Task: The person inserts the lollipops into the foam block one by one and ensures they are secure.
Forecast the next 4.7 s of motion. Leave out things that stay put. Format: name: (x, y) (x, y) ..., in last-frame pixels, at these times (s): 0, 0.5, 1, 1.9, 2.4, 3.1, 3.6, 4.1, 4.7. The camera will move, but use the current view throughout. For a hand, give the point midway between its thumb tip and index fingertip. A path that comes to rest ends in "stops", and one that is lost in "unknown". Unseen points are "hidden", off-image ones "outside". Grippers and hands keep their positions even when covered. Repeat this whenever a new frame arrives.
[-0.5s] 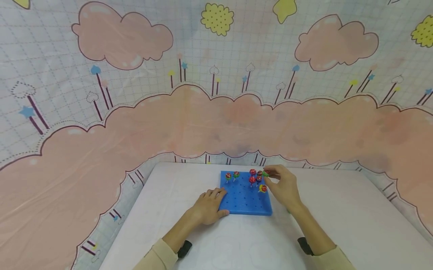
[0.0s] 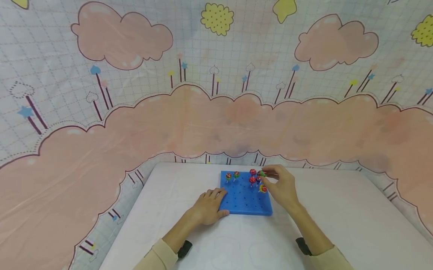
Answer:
green lollipop: (262, 174) (257, 174) (252, 175) (240, 178) (238, 178) (236, 179) stops
right hand: (257, 173) (252, 174) (247, 174) (235, 177) (233, 178) (230, 178) (229, 181) (232, 181) (251, 185)

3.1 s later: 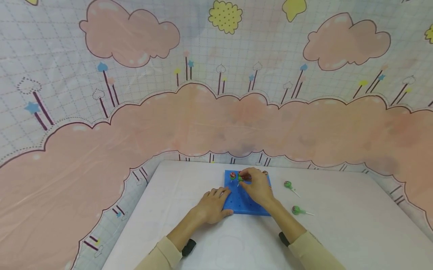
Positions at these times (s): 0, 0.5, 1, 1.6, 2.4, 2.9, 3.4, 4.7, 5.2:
green lollipop: (296, 210) (296, 210) (296, 210) (296, 210) (296, 210) (299, 209) (297, 207) (286, 198) (271, 190)
right hand: (235, 178) (234, 181) (237, 181) (256, 186) (283, 203) (292, 209) (289, 210) (275, 200) (262, 192)

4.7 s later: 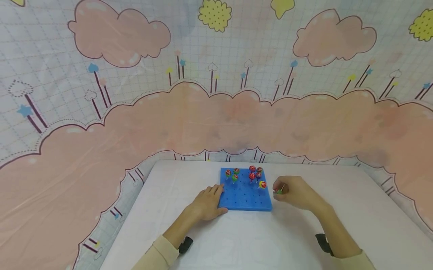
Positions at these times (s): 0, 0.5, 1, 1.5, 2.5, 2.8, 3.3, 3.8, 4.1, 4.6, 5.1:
green lollipop: (279, 192) (264, 184) (250, 179) (245, 178) (239, 180) (237, 181) (236, 183) stops
right hand: (269, 194) (257, 187) (243, 180) (238, 180) (232, 182) (230, 183) (229, 186) (228, 186) (230, 182) (248, 169) (270, 171)

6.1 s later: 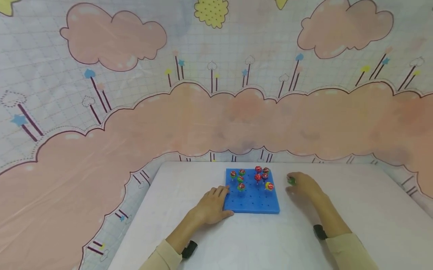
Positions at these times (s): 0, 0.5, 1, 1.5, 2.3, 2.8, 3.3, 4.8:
green lollipop: (292, 180) (293, 180) (291, 174) (282, 168) (267, 170) (261, 171) (257, 172) (248, 180)
right hand: (284, 182) (287, 185) (283, 174) (276, 169) (261, 170) (256, 172) (251, 173) (240, 182)

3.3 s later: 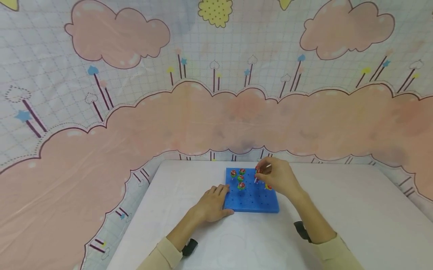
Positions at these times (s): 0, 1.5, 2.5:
green lollipop: (258, 171) (249, 180) hidden
right hand: (252, 172) (241, 182) unknown

